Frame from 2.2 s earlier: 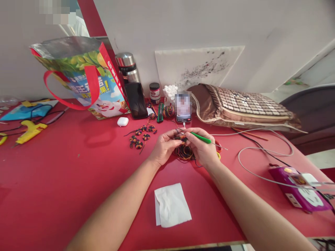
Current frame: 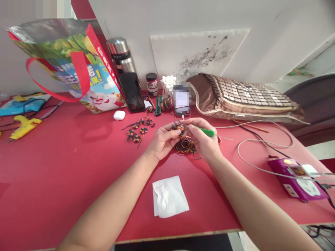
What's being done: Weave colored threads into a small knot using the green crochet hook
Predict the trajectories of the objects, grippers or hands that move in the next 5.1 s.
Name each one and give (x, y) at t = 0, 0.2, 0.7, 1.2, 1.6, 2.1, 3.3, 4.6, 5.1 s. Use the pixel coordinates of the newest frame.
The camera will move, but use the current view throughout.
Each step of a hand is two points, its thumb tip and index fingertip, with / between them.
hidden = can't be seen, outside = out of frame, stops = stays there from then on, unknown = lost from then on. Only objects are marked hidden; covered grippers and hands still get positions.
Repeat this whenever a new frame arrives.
green crochet hook: (206, 132) (210, 131) (205, 139) (195, 140) (197, 140) (198, 141) (201, 144) (177, 157) (189, 156)
small woven knot of colored threads: (181, 129) (182, 128) (173, 137) (169, 139) (163, 140) stops
left hand: (184, 132)/(184, 123) (186, 132)/(187, 122) (180, 143)/(179, 127) (176, 142)/(175, 129) (173, 142)/(172, 129) (171, 142)/(172, 130) (170, 141)/(173, 131) (172, 139)/(167, 127) (167, 140)/(169, 128)
right hand: (187, 125)/(186, 124) (191, 123)/(189, 122) (187, 128)/(186, 131) (183, 136)/(182, 136) (185, 135)/(183, 138) (185, 137)/(184, 139) (183, 138)/(182, 142) (170, 150)/(162, 138) (176, 148)/(169, 145)

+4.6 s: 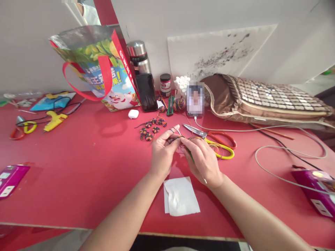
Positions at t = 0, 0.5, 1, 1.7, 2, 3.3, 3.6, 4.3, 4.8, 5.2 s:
green crochet hook: (191, 156) (204, 156) (214, 149) (209, 141) (205, 143) (209, 145) (211, 145) (205, 147) (205, 141) (216, 145)
small woven knot of colored threads: (174, 140) (175, 140) (176, 144) (179, 138) (178, 140) (175, 138) (175, 137) (178, 140) (185, 143) (181, 149)
left hand: (186, 139)/(180, 127) (180, 139)/(183, 128) (181, 144)/(189, 138) (188, 141)/(186, 130) (189, 140)/(185, 131) (183, 137)/(178, 124) (181, 136)/(176, 125) (186, 139)/(178, 122) (192, 144)/(184, 126) (193, 152)/(192, 132)
right hand: (183, 149)/(177, 137) (189, 148)/(183, 145) (196, 145)/(193, 147) (201, 136)/(196, 137) (199, 138)/(192, 139) (198, 139)/(195, 140) (198, 139)/(195, 139) (194, 141)/(189, 139) (203, 134)/(195, 135) (207, 137)/(203, 146)

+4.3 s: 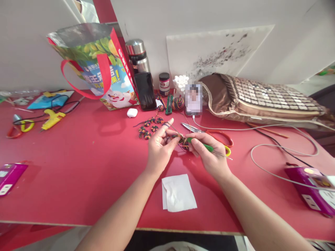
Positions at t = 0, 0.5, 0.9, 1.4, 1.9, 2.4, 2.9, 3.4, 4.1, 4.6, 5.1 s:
green crochet hook: (202, 145) (202, 139) (213, 143) (214, 143) (213, 144) (210, 146) (200, 152) (190, 158) (204, 155) (213, 145) (209, 145)
small woven knot of colored threads: (176, 138) (182, 141) (179, 147) (178, 143) (177, 143) (175, 142) (178, 142) (173, 140) (175, 141) (176, 142) (182, 144)
left hand: (184, 137)/(176, 120) (189, 142)/(182, 125) (191, 150)/(189, 131) (186, 143)/(183, 126) (185, 141)/(181, 125) (182, 140)/(178, 125) (181, 140)/(176, 128) (182, 138)/(176, 122) (179, 139)/(176, 122) (181, 143)/(186, 137) (187, 144)/(186, 130)
right hand: (191, 139)/(187, 138) (200, 133)/(192, 134) (204, 135)/(200, 144) (203, 134)/(200, 140) (201, 136)/(197, 141) (198, 136)/(192, 143) (185, 147)/(178, 143) (181, 148)/(175, 140) (190, 146)/(183, 147) (197, 140)/(195, 145) (198, 140)/(193, 144)

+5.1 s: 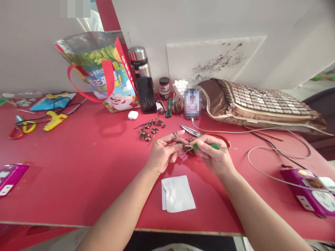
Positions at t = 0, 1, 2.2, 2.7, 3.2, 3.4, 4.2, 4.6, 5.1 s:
green crochet hook: (207, 147) (199, 145) (199, 132) (197, 143) (202, 137) (205, 138) (210, 140) (201, 134) (200, 134)
small woven knot of colored threads: (181, 146) (179, 143) (182, 130) (181, 135) (178, 138) (177, 139) (177, 145) (184, 137) (181, 135)
left hand: (187, 145)/(185, 133) (186, 143)/(182, 133) (186, 128)/(183, 118) (184, 130)/(182, 123) (182, 133)/(181, 124) (181, 133)/(182, 125) (181, 142)/(186, 139) (190, 137)/(191, 133) (191, 138)/(187, 128)
right hand: (196, 141)/(193, 146) (194, 138)/(188, 141) (196, 124)/(188, 128) (185, 134)/(183, 132) (195, 129)/(189, 132) (198, 130)/(192, 133) (201, 133)/(197, 141) (200, 126)/(194, 130) (201, 125)/(193, 130)

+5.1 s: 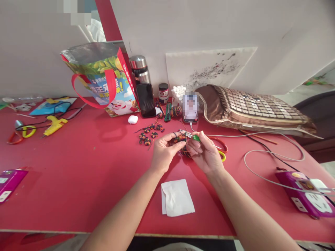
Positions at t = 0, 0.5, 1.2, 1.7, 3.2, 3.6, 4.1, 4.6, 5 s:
green crochet hook: (198, 139) (201, 141) (198, 141) (199, 143) (211, 143) (211, 145) (196, 154) (191, 157) (205, 155)
small woven knot of colored threads: (181, 139) (185, 141) (181, 143) (179, 143) (182, 147) (180, 147) (179, 145) (173, 141) (172, 141)
left hand: (189, 142)/(186, 133) (190, 140)/(188, 133) (185, 140)/(181, 129) (184, 139)/(179, 125) (187, 152)/(192, 143) (187, 149)/(188, 137) (182, 141)/(181, 134) (183, 139)/(179, 127) (178, 140)/(181, 128)
right hand: (199, 130)/(192, 135) (197, 132)/(190, 136) (193, 133)/(186, 137) (193, 134)/(187, 138) (209, 124)/(201, 145) (208, 126)/(197, 146) (182, 148)/(178, 143) (181, 148)/(176, 140) (189, 144)/(186, 150)

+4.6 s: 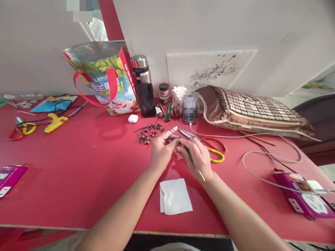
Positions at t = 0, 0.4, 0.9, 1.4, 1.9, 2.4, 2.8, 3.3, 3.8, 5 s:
green crochet hook: (190, 156) (204, 155) (209, 144) (205, 147) (201, 143) (209, 140) (205, 139) (211, 141) (215, 147) (216, 148)
small woven knot of colored threads: (173, 141) (171, 141) (176, 142) (183, 146) (185, 143) (192, 141) (190, 142) (204, 144) (206, 153) (198, 156)
left hand: (182, 139)/(179, 127) (177, 140)/(180, 128) (184, 144)/(187, 136) (189, 145)/(187, 139) (189, 142)/(184, 141) (164, 127)/(163, 128) (187, 148)/(181, 143) (179, 133)/(179, 136) (203, 187)/(207, 186) (193, 144)/(195, 134)
right hand: (180, 148)/(175, 139) (188, 144)/(185, 149) (196, 135)/(194, 144) (196, 139)/(191, 145) (195, 136)/(188, 137) (207, 132)/(199, 136) (206, 132)/(198, 136) (215, 131)/(210, 139) (219, 136)/(215, 147) (215, 140)/(210, 151)

